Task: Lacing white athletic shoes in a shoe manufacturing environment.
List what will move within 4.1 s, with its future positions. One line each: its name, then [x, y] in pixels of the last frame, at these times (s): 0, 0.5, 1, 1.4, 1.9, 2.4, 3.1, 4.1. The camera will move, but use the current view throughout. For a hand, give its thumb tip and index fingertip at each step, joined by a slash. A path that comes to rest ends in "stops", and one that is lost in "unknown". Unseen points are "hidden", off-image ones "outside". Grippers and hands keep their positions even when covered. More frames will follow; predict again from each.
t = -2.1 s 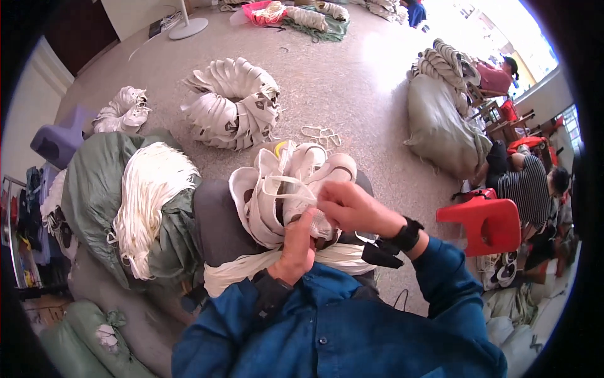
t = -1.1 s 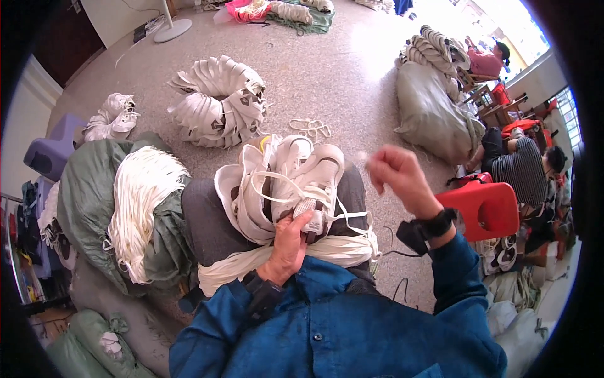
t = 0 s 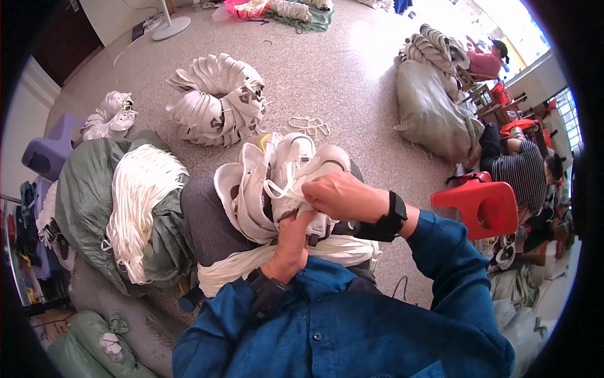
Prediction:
white sneaker upper: [317, 180] [317, 181] [316, 187] [313, 188] [312, 189] [305, 186] stops
white flat shoelace: [291, 192] [290, 194] [311, 198] [325, 210] [325, 210] [313, 202] stops
left hand: [314, 210]/[312, 198] [314, 212]/[314, 199] [312, 210]/[319, 206] [304, 210]/[313, 201] [305, 211]/[310, 203] [300, 211]/[305, 201] [317, 217]/[311, 204] [314, 219]/[311, 206]
right hand: [315, 201]/[318, 197] [327, 209]/[326, 205] [325, 219]/[334, 215] [384, 235]/[391, 240] [371, 216]/[369, 212] [325, 220]/[326, 209] [328, 216]/[330, 215] [331, 214]/[332, 215]

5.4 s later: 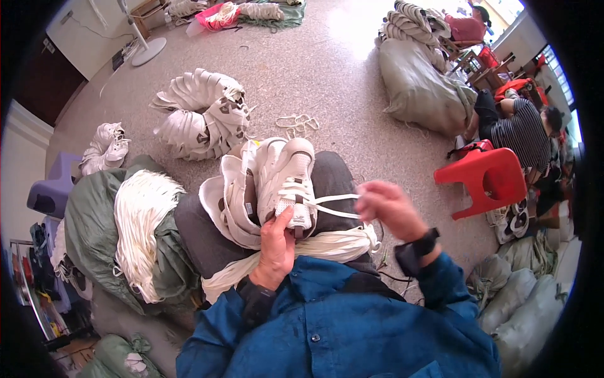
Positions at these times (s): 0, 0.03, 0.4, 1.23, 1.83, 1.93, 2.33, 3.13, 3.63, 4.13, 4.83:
white sneaker upper: [290, 185] [289, 186] [291, 186] [292, 187] [294, 186] [291, 186] [290, 199] [285, 209] [296, 187] stops
white flat shoelace: [311, 199] [308, 199] [298, 195] [297, 195] [297, 194] [291, 196] [295, 207] [290, 211] [297, 197] stops
left hand: [286, 209]/[293, 201] [287, 209]/[294, 201] [291, 211]/[295, 203] [293, 210]/[298, 201] [296, 207]/[303, 200] [295, 207]/[302, 199] [296, 213]/[304, 208] [295, 222]/[302, 225] [283, 210]/[284, 194] [213, 205]/[215, 201] [113, 190]/[114, 185]
right hand: [384, 185]/[378, 178] [359, 195]/[353, 192] [312, 207]/[311, 210] [312, 209]/[311, 209] [311, 206]/[311, 199] [305, 207]/[306, 200] [247, 159]/[253, 156] [237, 175]/[239, 171] [321, 178]/[322, 171] [334, 217]/[339, 219] [434, 180]/[432, 195]

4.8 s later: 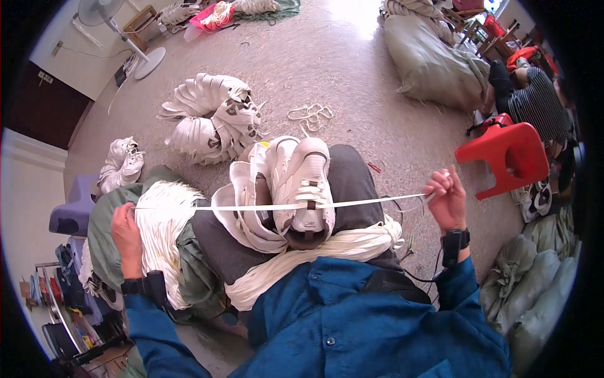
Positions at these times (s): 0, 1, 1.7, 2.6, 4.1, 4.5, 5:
white sneaker upper: [308, 189] [310, 190] [306, 187] [306, 180] [303, 188] [301, 183] [298, 176]
white flat shoelace: [308, 203] [309, 200] [306, 198] [306, 193] [300, 200] [299, 194] [278, 194]
left hand: [129, 209]/[130, 204] [285, 203]/[284, 202] [306, 225]/[302, 219] [322, 216]/[322, 209] [247, 279]/[244, 282] [287, 217]/[283, 203] [287, 212]/[286, 202]
right hand: [455, 167]/[453, 184] [342, 210]/[338, 213] [336, 212]/[335, 211] [333, 216]/[335, 208] [328, 216]/[334, 207] [324, 216]/[326, 196] [303, 210]/[304, 205]

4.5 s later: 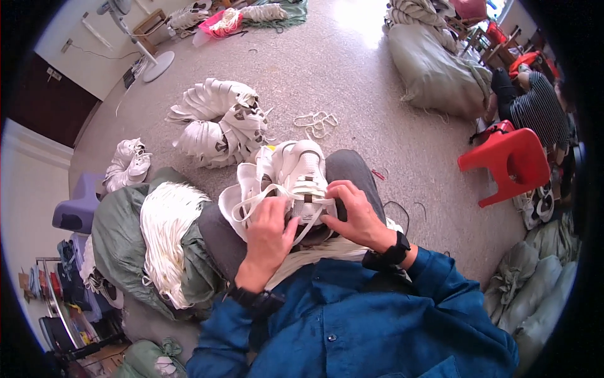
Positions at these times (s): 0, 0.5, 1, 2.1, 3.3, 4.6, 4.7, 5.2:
white flat shoelace: [304, 195] [284, 195] [314, 201] [312, 194] [305, 193] [303, 200] stops
left hand: [292, 217]/[288, 203] [292, 212]/[291, 203] [290, 204]/[284, 202] [305, 213]/[302, 205] [310, 219]/[316, 203] [263, 223]/[260, 222] [269, 221]/[267, 221] [282, 207]/[280, 207]
right hand: [327, 217]/[330, 197] [307, 211]/[308, 206] [399, 210]/[400, 203] [354, 247]/[360, 247] [340, 236]/[345, 236] [362, 202]/[357, 201] [353, 209]/[348, 208] [342, 210]/[340, 206]

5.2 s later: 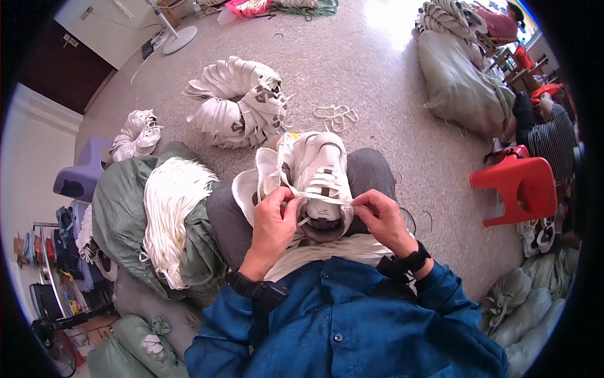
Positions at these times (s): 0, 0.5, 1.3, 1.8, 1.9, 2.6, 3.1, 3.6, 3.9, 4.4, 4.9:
white sneaker upper: [324, 185] [327, 185] [326, 179] [325, 177] [325, 177] [323, 184] [322, 182] [322, 181] [315, 171] [322, 183] [324, 184]
white flat shoelace: [321, 193] [326, 194] [324, 192] [323, 192] [322, 192] [322, 192] [321, 194] [321, 192] [291, 189] [328, 197] [325, 199]
left hand: [299, 199]/[296, 199] [301, 199]/[298, 199] [337, 219]/[340, 207] [338, 213]/[339, 206] [338, 213]/[338, 208] [301, 228]/[301, 225] [303, 211]/[305, 219] [304, 211]/[300, 197] [304, 206]/[304, 197] [307, 209]/[304, 204] [300, 194]/[299, 190]
right hand: [357, 210]/[356, 206] [360, 206]/[359, 202] [353, 211]/[354, 207] [354, 211]/[354, 207] [349, 215]/[351, 206] [350, 202]/[352, 196] [339, 216]/[354, 212] [339, 212]/[347, 203] [322, 207]/[318, 200] [399, 226]/[401, 223] [361, 224]/[363, 220]

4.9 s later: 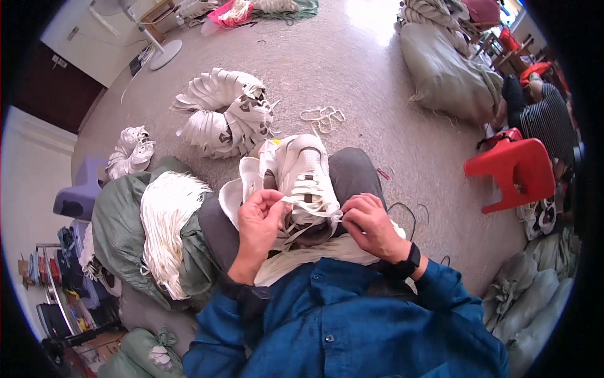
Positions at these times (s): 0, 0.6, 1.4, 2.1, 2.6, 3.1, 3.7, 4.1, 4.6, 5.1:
white sneaker upper: [306, 187] [308, 189] [310, 187] [312, 190] [309, 189] [309, 187] [312, 184] [306, 185] [270, 177] hidden
white flat shoelace: [308, 201] [328, 201] [332, 194] [336, 208] [323, 207] [313, 209] [259, 211] [259, 211] hidden hidden
bundle of white sneaker uppers: [251, 181] [251, 181] [251, 181] [251, 181] [251, 181] [251, 181] [246, 186] [246, 198] [239, 200] [248, 182]
white sneaker upper: hidden hidden hidden hidden hidden hidden hidden hidden [309, 170] [316, 182]
left hand: [283, 199]/[282, 195] [290, 220]/[286, 210] [280, 194]/[274, 188] [294, 215]/[297, 207] [287, 210]/[287, 202] [287, 206]/[285, 203] [288, 217]/[277, 193] [267, 245]/[263, 244] [301, 235]/[299, 222] [287, 208]/[282, 176]
right hand: [348, 223]/[349, 219] [343, 222]/[347, 220] [336, 242]/[338, 242] [385, 236]/[392, 237] [338, 214]/[336, 207] [351, 217]/[339, 216] [340, 204]/[339, 191] [311, 191]/[302, 190] [319, 195]/[315, 178] [344, 213]/[345, 184]

